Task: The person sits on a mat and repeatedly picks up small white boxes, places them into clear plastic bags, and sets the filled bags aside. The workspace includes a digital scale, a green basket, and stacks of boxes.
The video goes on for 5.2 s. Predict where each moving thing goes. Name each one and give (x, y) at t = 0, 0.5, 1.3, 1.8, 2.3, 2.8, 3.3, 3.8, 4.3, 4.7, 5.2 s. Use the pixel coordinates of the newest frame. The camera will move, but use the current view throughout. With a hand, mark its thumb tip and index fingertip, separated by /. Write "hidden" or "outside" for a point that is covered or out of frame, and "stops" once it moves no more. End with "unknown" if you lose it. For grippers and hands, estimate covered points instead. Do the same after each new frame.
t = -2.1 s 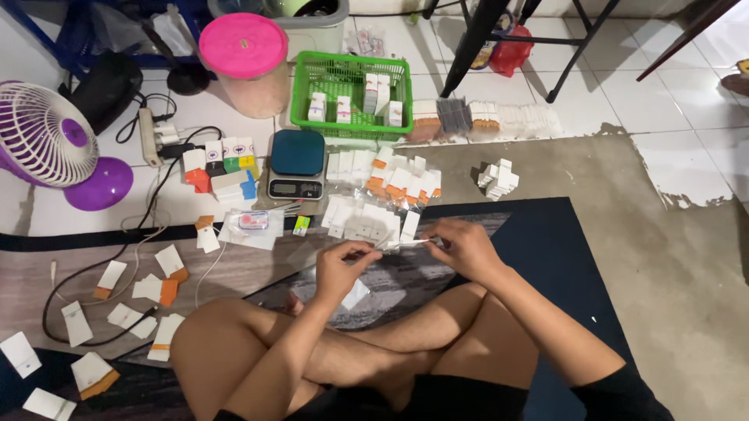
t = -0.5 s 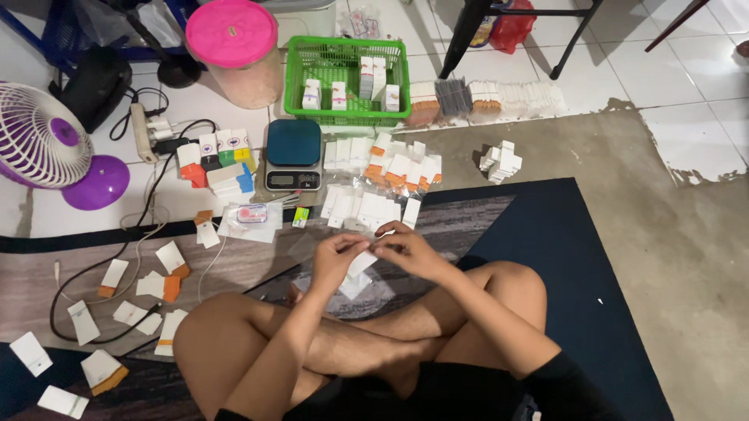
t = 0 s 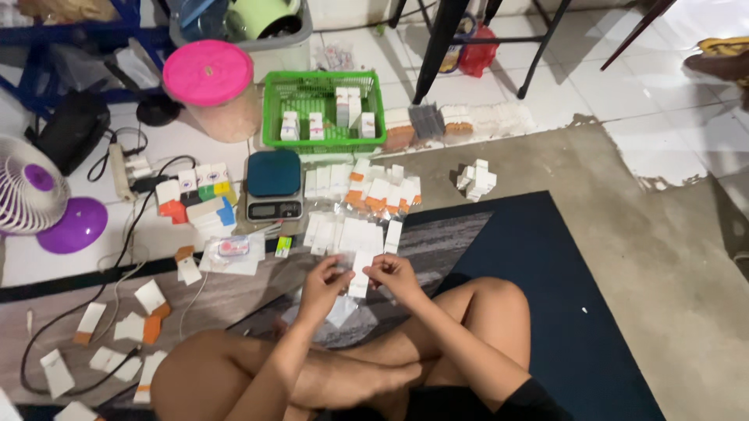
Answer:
small white flat box: (360, 276) (392, 240) stops
clear plastic bag: (360, 278) (392, 243) (389, 245) (390, 248) (390, 242) stops
clear plastic bag: hidden hidden hidden (315, 289) (302, 269) (342, 264) (348, 272) (362, 291) (362, 293) (362, 293) (364, 269)
left hand: (353, 273)/(342, 259) (340, 279)/(328, 270) (335, 319)/(328, 306) (318, 300)/(321, 299) (305, 280)/(304, 278) (321, 260)/(324, 255) (338, 270)/(319, 244) (354, 285)/(357, 285) (351, 287)/(355, 289) (354, 287)/(356, 284) (354, 278)/(354, 277)
right hand: (366, 269)/(372, 270) (395, 240)/(400, 233) (390, 252)/(395, 234) (400, 246)/(407, 234) (402, 244)/(407, 234) (365, 259)/(362, 257) (371, 273)/(366, 273) (370, 282)/(374, 286) (371, 284)/(372, 288) (370, 282)/(370, 286) (394, 249)/(392, 245)

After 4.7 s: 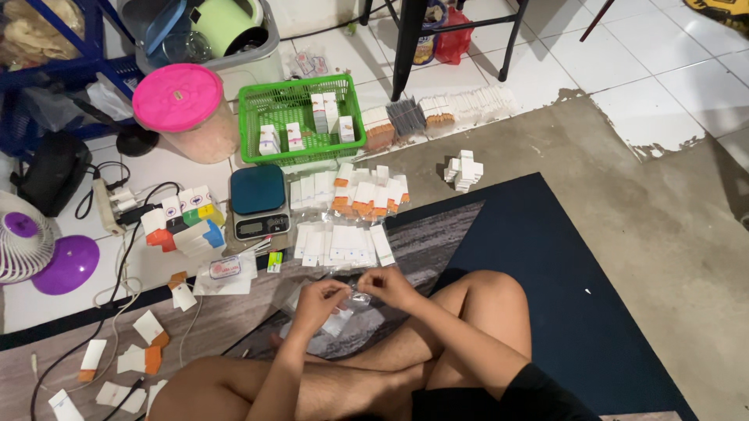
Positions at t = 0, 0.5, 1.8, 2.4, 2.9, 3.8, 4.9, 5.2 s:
clear plastic bag: (355, 298) (355, 274) (354, 271) (354, 265) (348, 258) (360, 280) (385, 243) (380, 247)
small white flat box: hidden hidden (436, 198) (422, 214) (381, 257) (363, 277) (385, 240) (380, 245)
left hand: (346, 294)/(348, 290) (345, 284)/(345, 284) (353, 282)/(352, 282) (347, 274)/(347, 273) (345, 274)/(345, 271) (348, 280)/(346, 276) (343, 296)/(335, 293) (337, 318)/(324, 303)
right hand: (362, 287)/(363, 290) (383, 250)/(381, 247) (443, 202)/(447, 195) (434, 222)/(434, 217) (391, 261)/(391, 258) (374, 260)/(373, 253) (386, 233)/(392, 226) (388, 253)/(388, 245)

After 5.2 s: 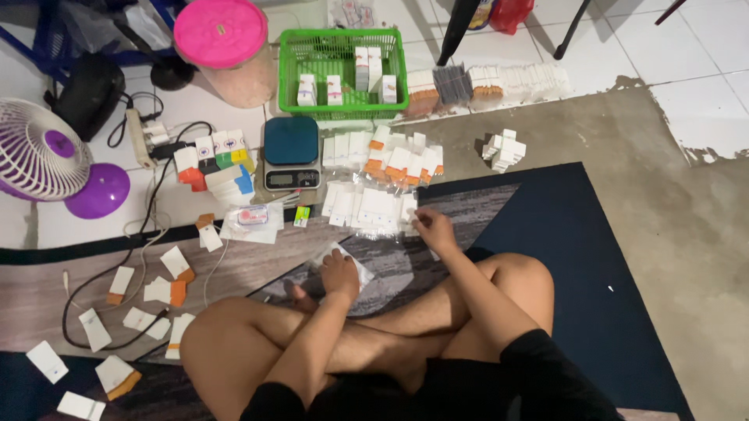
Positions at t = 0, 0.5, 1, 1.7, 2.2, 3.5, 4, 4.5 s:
clear plastic bag: hidden (331, 252) (350, 238) (365, 258) (378, 243) (381, 238) (390, 225) (397, 244)
small white flat box: hidden hidden hidden hidden hidden (477, 203) (428, 217) (404, 244)
left hand: (357, 280)/(344, 264) (340, 265)/(340, 260) (336, 246)/(329, 241) (370, 256)/(355, 238) (367, 249)/(365, 251) (376, 246)/(370, 248) (382, 242)/(379, 237) (389, 253)/(382, 243)
right hand: (416, 223)/(416, 215) (416, 220)/(415, 215) (380, 246)/(380, 238) (374, 261)/(372, 258) (451, 177)/(448, 176) (486, 210)/(487, 204) (439, 223)/(439, 217) (422, 243)/(423, 243)

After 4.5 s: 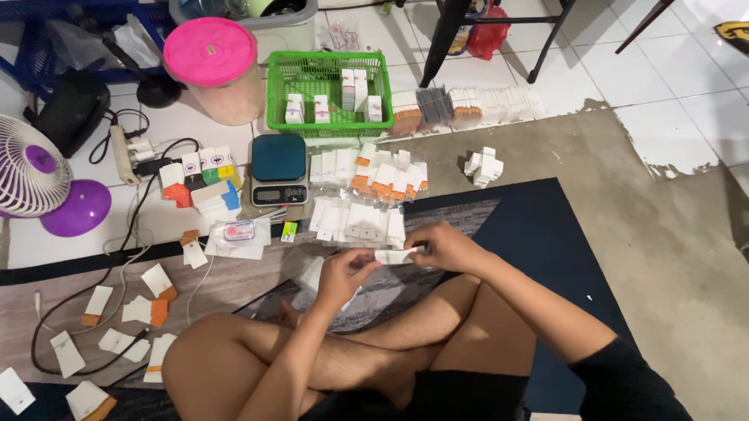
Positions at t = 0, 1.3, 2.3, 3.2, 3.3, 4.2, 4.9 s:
clear plastic bag: (389, 256) (366, 278) (392, 232) stops
small white flat box: (396, 256) (367, 275) (392, 230) stops
clear plastic bag: hidden hidden (320, 267) (361, 260) (359, 258) (369, 258) (377, 257)
left hand: (380, 266)/(373, 256) (365, 260)/(354, 247) (333, 280)/(330, 282) (353, 275)/(353, 279) (344, 270)/(344, 269) (358, 269)/(356, 266) (374, 269)/(371, 266)
right hand: (412, 255)/(413, 255) (368, 278)/(370, 273) (402, 236)/(399, 232) (383, 252)/(381, 249) (382, 257)/(380, 254) (446, 188)/(444, 188) (479, 165)/(491, 161)

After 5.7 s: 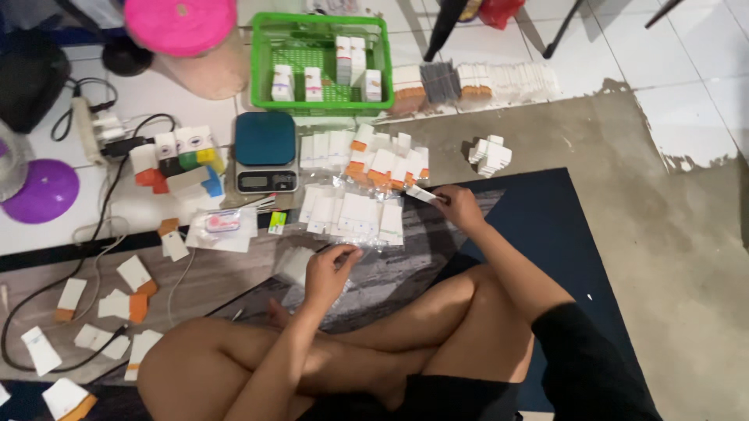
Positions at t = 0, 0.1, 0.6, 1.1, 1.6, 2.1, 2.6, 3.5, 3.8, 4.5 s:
clear plastic bag: (364, 242) (363, 243) (362, 246) (376, 260) (372, 269) (358, 274) (393, 225) (387, 222) stops
small white flat box: (423, 194) (407, 197) (398, 240) (384, 257) (373, 266) (360, 272) (393, 223) (387, 220) stops
clear plastic bag: hidden hidden hidden hidden hidden hidden (306, 269) (344, 248) (353, 250) (361, 251)
left hand: (359, 255)/(357, 253) (358, 255)/(356, 254) (354, 263)/(353, 258) (371, 274)/(368, 266) (361, 264)/(363, 260) (356, 256)/(355, 252) (331, 286)/(321, 284) (331, 255)/(331, 257) (319, 253)/(326, 253) (350, 258)/(352, 259)
right hand: (436, 202)/(436, 197) (425, 206)/(424, 199) (412, 243)/(409, 239) (400, 263)/(397, 255) (395, 247)/(394, 240) (372, 269)/(377, 254) (400, 225)/(406, 218) (367, 246)/(357, 240) (378, 238)/(375, 231) (440, 209)/(431, 200)

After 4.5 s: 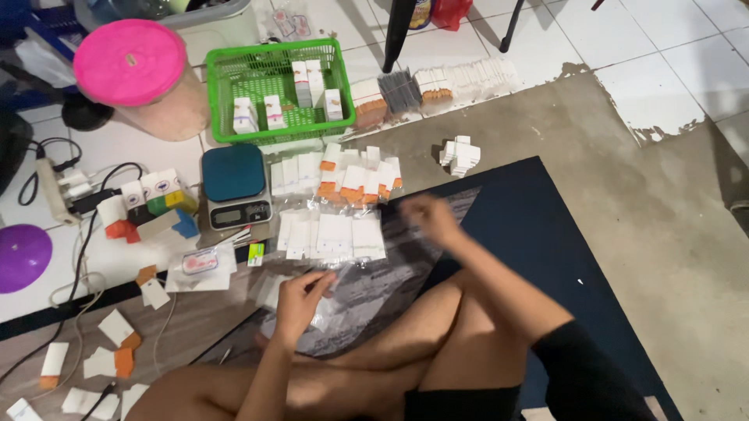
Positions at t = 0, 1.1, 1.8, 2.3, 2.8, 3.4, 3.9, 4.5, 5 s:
clear plastic bag: (339, 271) (349, 271) (348, 266) (359, 294) (338, 273) (323, 313) (360, 263) (367, 244) (367, 247)
small white flat box: hidden (450, 216) (385, 249) (363, 292) (340, 270) (324, 311) (360, 260) (367, 242) (367, 245)
clear plastic bag: hidden hidden hidden hidden hidden hidden hidden (287, 294) (328, 283)
left hand: (329, 280)/(331, 281) (342, 282)/(340, 285) (341, 282)/(341, 279) (351, 301)/(347, 290) (334, 286)/(331, 284) (331, 283)/(326, 279) (318, 279)/(306, 275) (306, 308)/(300, 307) (316, 289)/(307, 290)
right hand: (414, 216)/(404, 209) (457, 222)/(457, 213) (399, 252)/(394, 247) (376, 292)/(375, 284) (350, 259)/(351, 241) (338, 285)/(333, 292) (369, 262)/(370, 262) (371, 254)/(369, 244) (347, 276)/(342, 266)

